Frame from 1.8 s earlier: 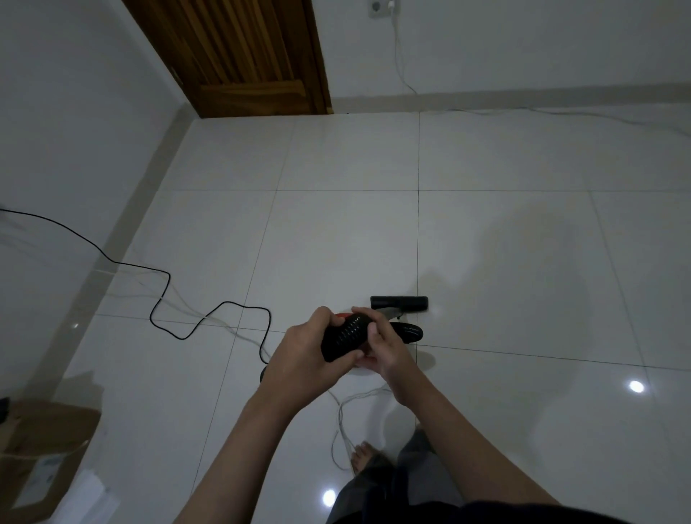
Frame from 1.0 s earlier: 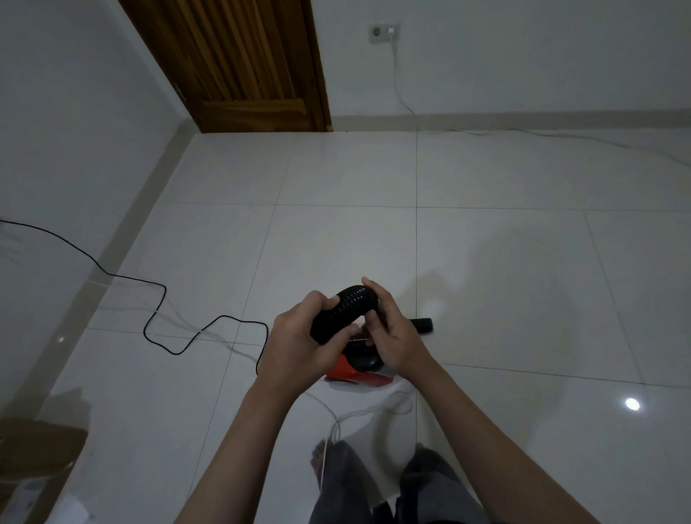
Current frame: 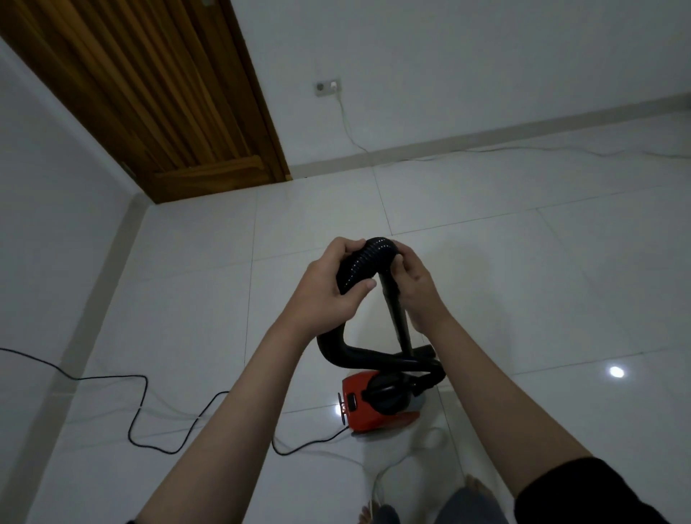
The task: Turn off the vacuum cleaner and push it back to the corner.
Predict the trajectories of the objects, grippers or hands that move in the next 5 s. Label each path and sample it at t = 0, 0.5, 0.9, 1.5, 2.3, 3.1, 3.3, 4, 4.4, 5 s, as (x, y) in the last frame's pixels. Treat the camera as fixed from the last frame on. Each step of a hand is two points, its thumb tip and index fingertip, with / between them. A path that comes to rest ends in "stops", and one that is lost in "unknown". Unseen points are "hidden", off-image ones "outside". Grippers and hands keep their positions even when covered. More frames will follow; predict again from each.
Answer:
black vacuum hose and wand: (365, 265) (356, 248) (351, 247) (361, 237) (378, 297) (423, 316) (425, 321) (424, 322) (425, 327) (428, 314)
left hand: (371, 281)/(365, 246) (361, 260)/(359, 222) (351, 267)/(342, 225) (370, 242)/(359, 215) (387, 230)/(375, 211) (416, 269)/(412, 252) (397, 290)/(393, 260) (419, 315)/(385, 286) (413, 314)/(384, 282) (412, 301)/(384, 276)
right hand: (391, 260)/(378, 250) (390, 240)/(379, 233) (389, 229)/(380, 220) (391, 242)/(409, 199) (383, 289)/(428, 212) (392, 297)/(460, 242) (394, 305)/(460, 245) (393, 302)/(454, 241) (416, 305)/(455, 262) (406, 318)/(445, 275)

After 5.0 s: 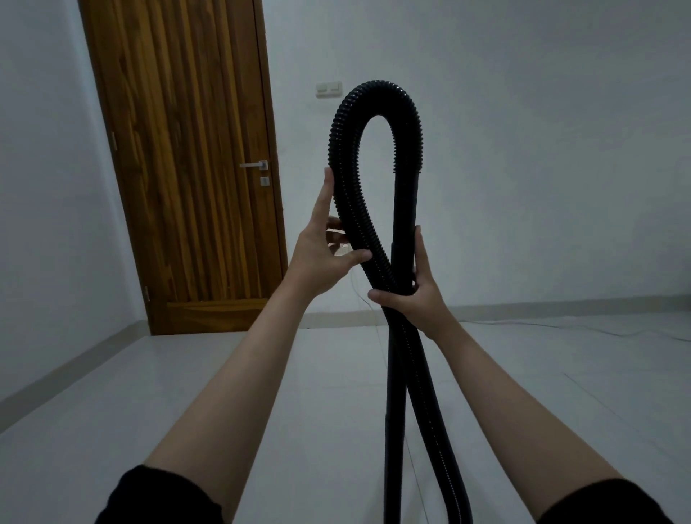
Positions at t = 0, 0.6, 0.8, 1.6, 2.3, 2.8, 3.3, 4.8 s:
black vacuum hose and wand: (394, 281) (393, 315) (394, 319) (387, 314) (385, 332) (386, 338) (382, 332) (379, 332)
left hand: (370, 251)/(329, 172) (413, 376)/(367, 317) (418, 377)/(373, 332) (403, 396)/(366, 355) outside outside outside outside
right hand: (365, 294)/(412, 224) (358, 284)/(406, 225) (360, 283)/(407, 228) (368, 311)/(407, 262) (362, 335)/(403, 292) (367, 337)/(406, 303) (361, 324)/(401, 293) (359, 327)/(396, 297)

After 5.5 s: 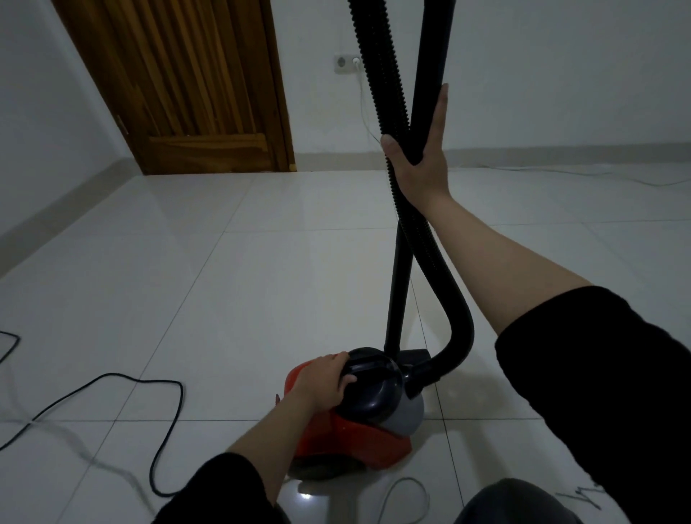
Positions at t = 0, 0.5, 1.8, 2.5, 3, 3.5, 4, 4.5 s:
red canister vacuum cleaner: (351, 411) (351, 411) (351, 411) (351, 411) (351, 411) (351, 411) (351, 411) (85, 144)
black vacuum hose and wand: (411, 151) (338, 6) outside outside outside (66, 59) (73, 72) (66, 75)
left hand: (353, 372)/(346, 360) (275, 295)/(264, 296) (77, 23)/(67, 37) (58, 56)/(52, 65) (71, 99)/(68, 105) (93, 146)/(90, 152) (95, 159)/(91, 163) (95, 136)/(86, 140)
right hand: (386, 138)/(441, 95) outside outside outside outside (57, 54)/(72, 47) (60, 63)/(81, 61) (49, 62)/(79, 61)

